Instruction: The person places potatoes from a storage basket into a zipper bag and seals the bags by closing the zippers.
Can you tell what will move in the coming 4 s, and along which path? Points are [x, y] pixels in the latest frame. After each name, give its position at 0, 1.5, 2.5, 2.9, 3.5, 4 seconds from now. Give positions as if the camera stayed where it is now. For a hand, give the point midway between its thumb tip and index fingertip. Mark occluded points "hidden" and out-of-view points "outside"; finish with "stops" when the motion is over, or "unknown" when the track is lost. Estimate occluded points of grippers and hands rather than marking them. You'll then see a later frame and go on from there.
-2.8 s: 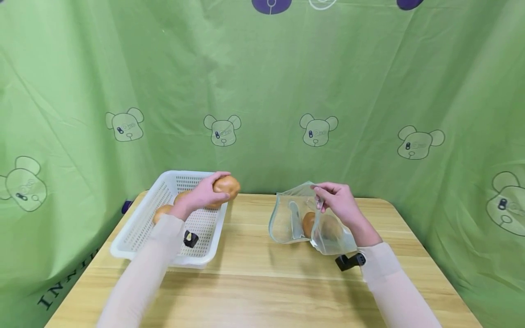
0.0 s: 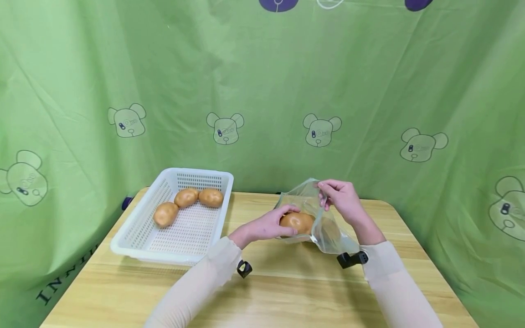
brown potato: [297, 225] [308, 241] stops
left hand: [311, 220] [274, 205] [209, 194] [203, 200] [193, 208] [194, 212]

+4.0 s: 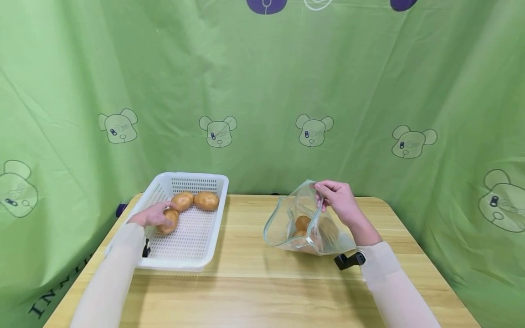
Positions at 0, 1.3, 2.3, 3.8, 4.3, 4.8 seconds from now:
brown potato: [167, 220] [173, 214] [212, 194] [281, 224] [282, 218] [289, 221]
left hand: [189, 216] [195, 208] [231, 188] [298, 215] [298, 210] [302, 214]

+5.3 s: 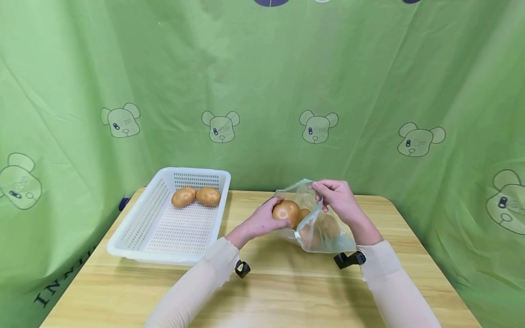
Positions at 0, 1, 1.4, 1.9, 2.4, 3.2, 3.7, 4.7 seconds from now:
brown potato: [286, 215] [291, 232] stops
left hand: [301, 209] [300, 213] [269, 194] [233, 181] [214, 183] [202, 192] [200, 194] [202, 196]

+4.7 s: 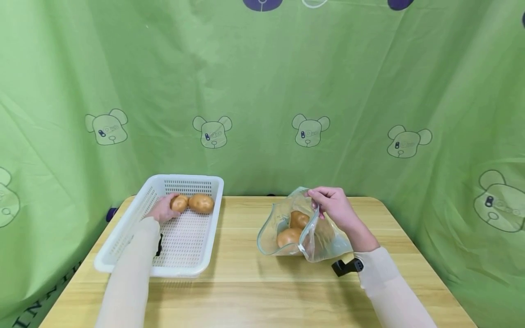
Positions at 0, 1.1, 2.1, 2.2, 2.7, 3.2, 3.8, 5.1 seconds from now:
brown potato: [178, 204] [187, 198] [232, 201] [238, 204] [262, 219] [275, 221] [278, 213] [291, 221]
left hand: [194, 203] [203, 198] [247, 200] [254, 203] [279, 215] [291, 215] [293, 211] [300, 210]

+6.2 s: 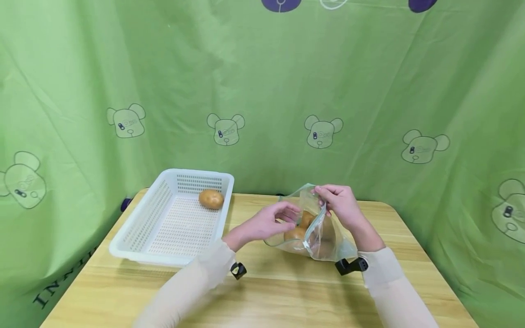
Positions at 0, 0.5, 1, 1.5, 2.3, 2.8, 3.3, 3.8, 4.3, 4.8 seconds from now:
brown potato: [211, 199] [211, 199] [211, 199] [211, 199] [214, 199] [213, 201] [213, 205] [210, 210] [205, 199] [215, 192]
left hand: [309, 217] [263, 187] [234, 183] [228, 192] [229, 196] [228, 200] [228, 206] [224, 212] [221, 201] [232, 193]

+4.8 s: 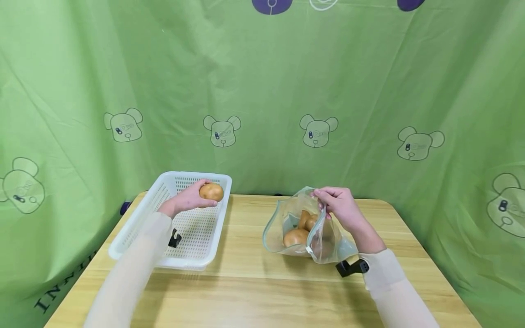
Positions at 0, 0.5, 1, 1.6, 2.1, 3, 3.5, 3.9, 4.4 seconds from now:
brown potato: [211, 193] [230, 193] [242, 201] [262, 213] [280, 220] [290, 225] [297, 223] [317, 235] [317, 235]
left hand: [229, 194] [248, 194] [260, 200] [282, 212] [297, 216] [302, 218] [308, 216] [308, 213] [306, 218]

